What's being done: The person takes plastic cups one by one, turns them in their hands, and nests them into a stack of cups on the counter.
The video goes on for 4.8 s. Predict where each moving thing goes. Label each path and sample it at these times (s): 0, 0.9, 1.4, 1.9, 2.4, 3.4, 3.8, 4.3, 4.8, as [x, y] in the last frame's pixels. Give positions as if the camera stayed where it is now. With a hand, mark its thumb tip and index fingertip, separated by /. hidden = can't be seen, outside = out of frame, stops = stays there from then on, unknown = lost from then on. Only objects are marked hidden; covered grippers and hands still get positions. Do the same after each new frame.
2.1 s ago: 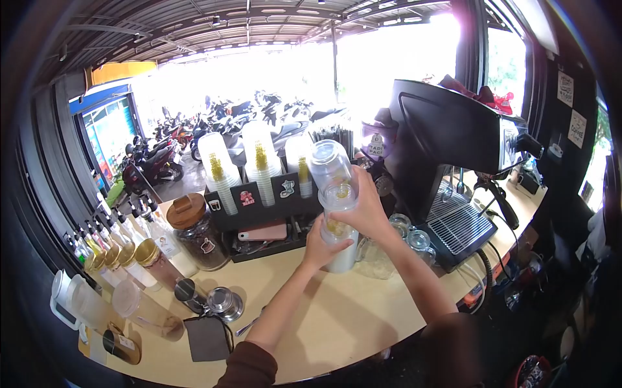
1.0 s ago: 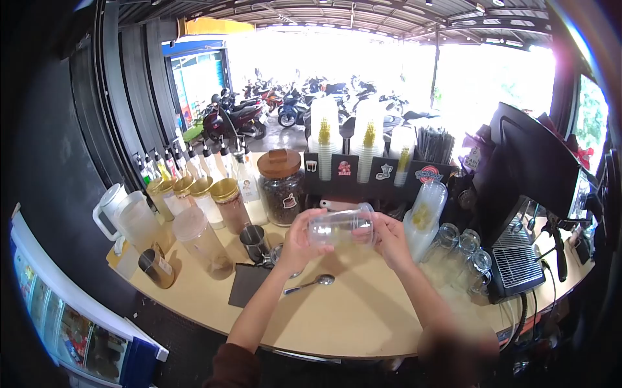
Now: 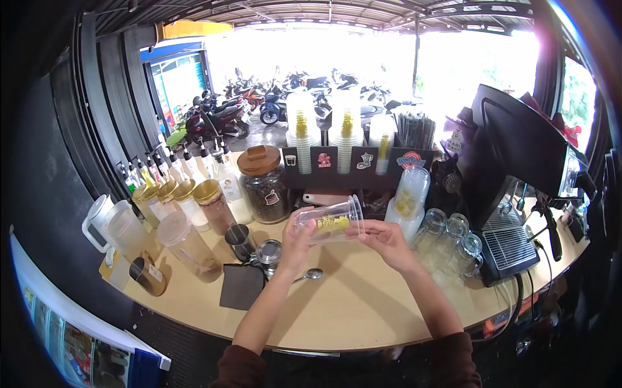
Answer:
clear plastic cup with yellow print: [328, 221] [333, 227] [335, 227] [336, 227] [338, 215] [385, 115] [381, 128] stops
left hand: [312, 221]/[313, 207] [318, 227]/[319, 214] [322, 229]/[321, 212] [322, 226]/[322, 211] [346, 223]/[337, 206] [335, 175]/[324, 145] [333, 176]/[324, 145] [354, 183]/[347, 149] [411, 233]/[399, 195]
right hand: [360, 235]/[350, 225] [362, 229]/[351, 222] [365, 229]/[352, 222] [365, 232]/[353, 223] [358, 244]/[352, 228] [376, 109]/[379, 84] [372, 128]/[374, 108] [379, 125]/[384, 104] [415, 213]/[435, 190]

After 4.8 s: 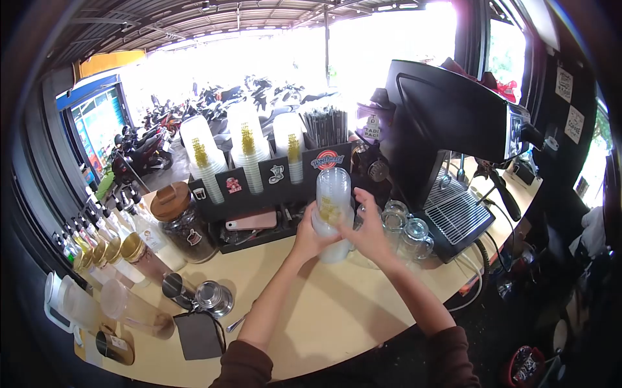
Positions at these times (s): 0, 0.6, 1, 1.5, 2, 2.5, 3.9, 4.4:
clear plastic cup with yellow print: [333, 199] [333, 186] [306, 171] [271, 261] [303, 287] [313, 291] [285, 119] [288, 125]
left hand: [344, 238]/[321, 200] [343, 237]/[322, 205] [299, 218]/[270, 180] [248, 264]/[248, 251] [294, 298]/[278, 276] [307, 309]/[283, 271] [253, 202]/[236, 167] [254, 205]/[237, 167]
right hand: [341, 218]/[359, 188] [323, 223]/[345, 180] [324, 211]/[330, 151] [307, 284]/[292, 256] [341, 278]/[323, 277] [353, 294]/[334, 286] [281, 111]/[275, 89] [280, 120]/[277, 100]

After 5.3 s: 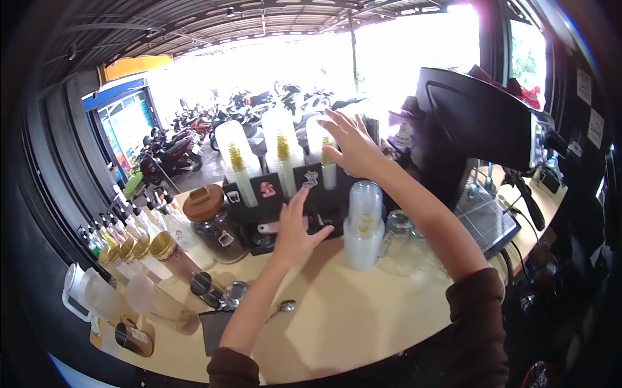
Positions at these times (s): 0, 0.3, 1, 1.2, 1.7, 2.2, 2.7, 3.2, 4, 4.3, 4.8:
clear plastic cup with yellow print: [365, 209] [365, 211] [361, 227] [362, 224] [363, 225] [353, 193] [256, 238] [255, 249] [288, 248] [289, 248] [291, 252]
stack of upside-down clear plastic cups: [363, 239] [365, 243] [364, 263] [366, 261] stops
left hand: [329, 230]/[305, 189] [380, 250]/[352, 215] [378, 267]/[356, 239] [379, 268]/[356, 237] [378, 269]/[357, 236] [365, 268]/[335, 224] [237, 261]/[215, 234] [231, 263]/[232, 252] [263, 255]/[262, 244] [260, 255]/[265, 246] [265, 259]/[268, 248]
right hand: [326, 149]/[321, 121] [379, 210]/[378, 179] [362, 270]/[386, 215] [363, 269]/[384, 216] [362, 269]/[380, 221] [366, 240]/[377, 184] [292, 257]/[278, 213] [282, 264]/[270, 255] [312, 248]/[299, 243] [315, 254]/[299, 250] [318, 255]/[301, 251]

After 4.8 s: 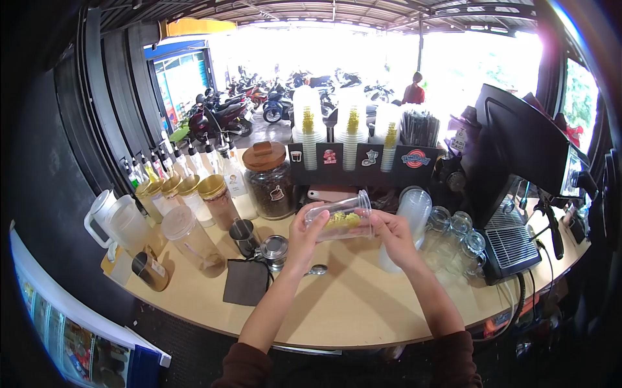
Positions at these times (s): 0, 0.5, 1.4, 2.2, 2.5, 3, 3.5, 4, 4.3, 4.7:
clear plastic cup with yellow print: [339, 217] [342, 221] [345, 192] [393, 103] [389, 97] [392, 100] [388, 118] stops
left hand: [321, 212]/[324, 204] [318, 210]/[327, 208] [362, 207]/[340, 180] [383, 179]/[376, 149] [383, 175]/[379, 143] [376, 181]/[375, 147] [376, 183]/[376, 149] [378, 183]/[376, 151] [377, 182]/[375, 151] [394, 203]/[386, 168]
right hand: [373, 216]/[356, 211] [375, 218]/[358, 214] [380, 225]/[392, 198] [388, 101]/[403, 78] [380, 90]/[389, 72] [387, 85]/[399, 70] [374, 110]/[381, 94] [375, 118]/[385, 99] [375, 120]/[385, 100] [408, 141]/[419, 121]

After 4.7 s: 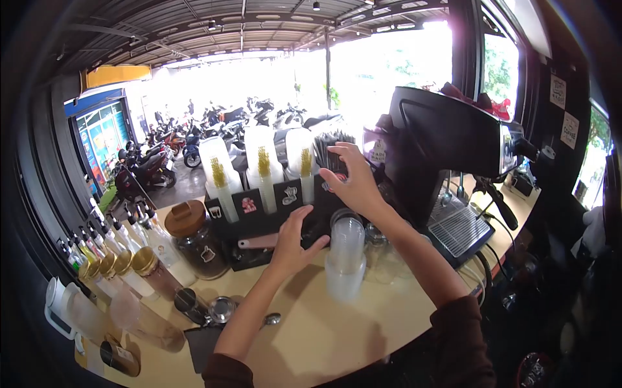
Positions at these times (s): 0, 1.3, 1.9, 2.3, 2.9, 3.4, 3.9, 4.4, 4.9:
clear plastic cup with yellow print: [347, 244] [348, 232] [274, 254] [243, 269] [259, 263] [264, 233] [305, 147] [294, 126] [301, 125]
left hand: [324, 238]/[307, 206] [359, 282]/[338, 252] [275, 275]/[237, 232] [239, 285]/[216, 254] [248, 273]/[234, 244] [288, 248]/[249, 214] [298, 209]/[284, 174] [301, 224]/[292, 183] [301, 227]/[294, 184]
right hand: [323, 173]/[331, 149] [343, 268]/[358, 224] [310, 259]/[286, 225] [280, 265]/[266, 261] [295, 275]/[280, 269] [306, 259]/[306, 231] [303, 155]/[314, 121] [280, 123]/[280, 101] [290, 103]/[304, 95]

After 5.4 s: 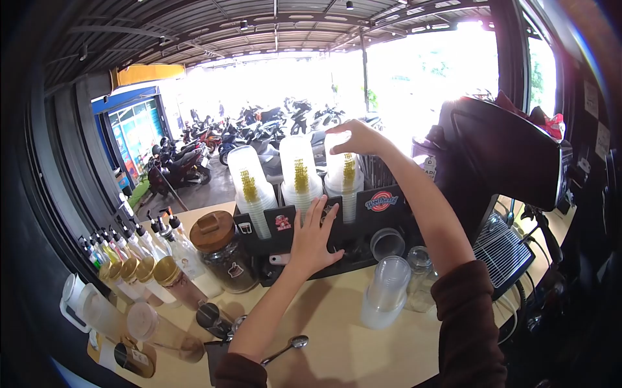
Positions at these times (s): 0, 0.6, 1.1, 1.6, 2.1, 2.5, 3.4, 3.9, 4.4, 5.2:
clear plastic cup with yellow print: [389, 282] [389, 282] [389, 282] [391, 289] [396, 295] [386, 313] [366, 357] [374, 361] [370, 360] [368, 231]
stack of upside-down clear plastic cups: [384, 299] [384, 299] [381, 300] [382, 303] [386, 318] stops
left hand: [341, 252]/[336, 206] [349, 256]/[337, 219] [390, 323]/[362, 288] [394, 319]/[359, 288] [402, 328]/[376, 300] [387, 345]/[341, 301] [360, 373]/[332, 333] [370, 383]/[342, 338] [370, 371]/[334, 328] [369, 269]/[327, 206]
right hand: [331, 155]/[327, 133] [332, 164]/[335, 125] [403, 293]/[422, 244] [382, 321]/[408, 269] [389, 330]/[411, 278] [404, 326]/[417, 285] [409, 354]/[392, 341] [420, 348]/[397, 339] [414, 356]/[393, 347] [362, 251]/[381, 200]

